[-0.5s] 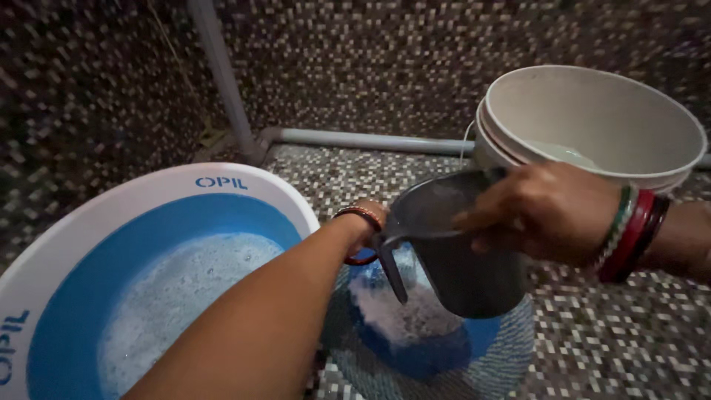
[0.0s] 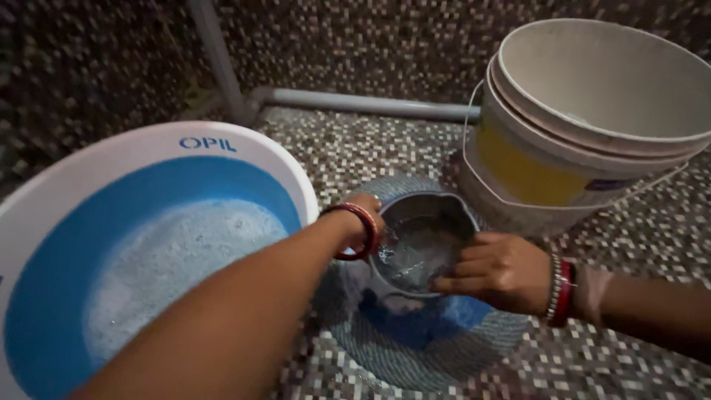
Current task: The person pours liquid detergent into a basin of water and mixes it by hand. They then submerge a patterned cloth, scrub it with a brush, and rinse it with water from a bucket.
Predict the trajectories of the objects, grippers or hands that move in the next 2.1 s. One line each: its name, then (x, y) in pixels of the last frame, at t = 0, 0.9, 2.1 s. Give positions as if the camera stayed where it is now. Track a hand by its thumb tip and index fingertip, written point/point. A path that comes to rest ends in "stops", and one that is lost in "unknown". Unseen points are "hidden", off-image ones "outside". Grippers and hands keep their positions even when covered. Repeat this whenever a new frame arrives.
dark grey plastic mug: (422, 247) (397, 266) (397, 266)
left hand: (382, 236)/(380, 227) (374, 262)/(366, 257) (368, 195)/(367, 197)
right hand: (465, 292)/(439, 282) (397, 293)/(387, 290) (391, 214)/(388, 193)

